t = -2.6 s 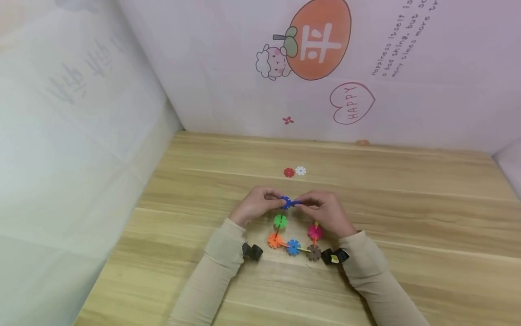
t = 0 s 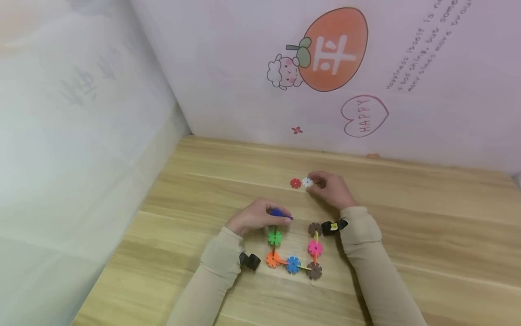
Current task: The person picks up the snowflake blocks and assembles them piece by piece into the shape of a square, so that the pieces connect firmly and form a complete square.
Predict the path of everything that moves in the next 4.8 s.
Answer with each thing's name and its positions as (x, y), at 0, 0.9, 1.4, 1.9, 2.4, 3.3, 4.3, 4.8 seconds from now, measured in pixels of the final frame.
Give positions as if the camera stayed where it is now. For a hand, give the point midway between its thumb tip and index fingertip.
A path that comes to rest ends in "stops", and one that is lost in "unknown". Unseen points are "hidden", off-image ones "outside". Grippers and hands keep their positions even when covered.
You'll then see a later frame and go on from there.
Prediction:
white snowflake block: (307, 182) (317, 200) (320, 208) (310, 215) (306, 216) (301, 216) (297, 222) (297, 222)
right hand: (314, 183) (324, 201) (326, 209) (317, 215) (313, 216) (306, 215) (335, 203) (322, 192)

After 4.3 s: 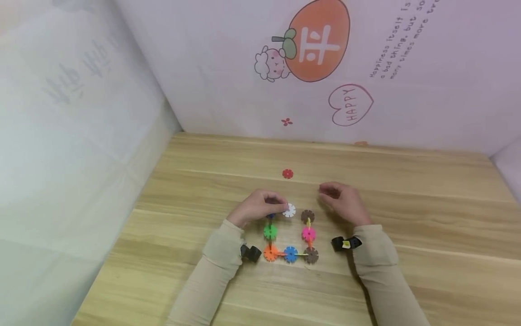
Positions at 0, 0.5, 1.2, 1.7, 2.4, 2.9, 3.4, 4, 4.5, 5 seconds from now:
red snowflake block: (287, 173) (287, 173) (287, 172) (289, 176) (306, 195) (300, 203) (299, 206) stops
right hand: (325, 192) (313, 182) (295, 173) (292, 177) (308, 197) (304, 207) (302, 208) (300, 209) (303, 204) (304, 203)

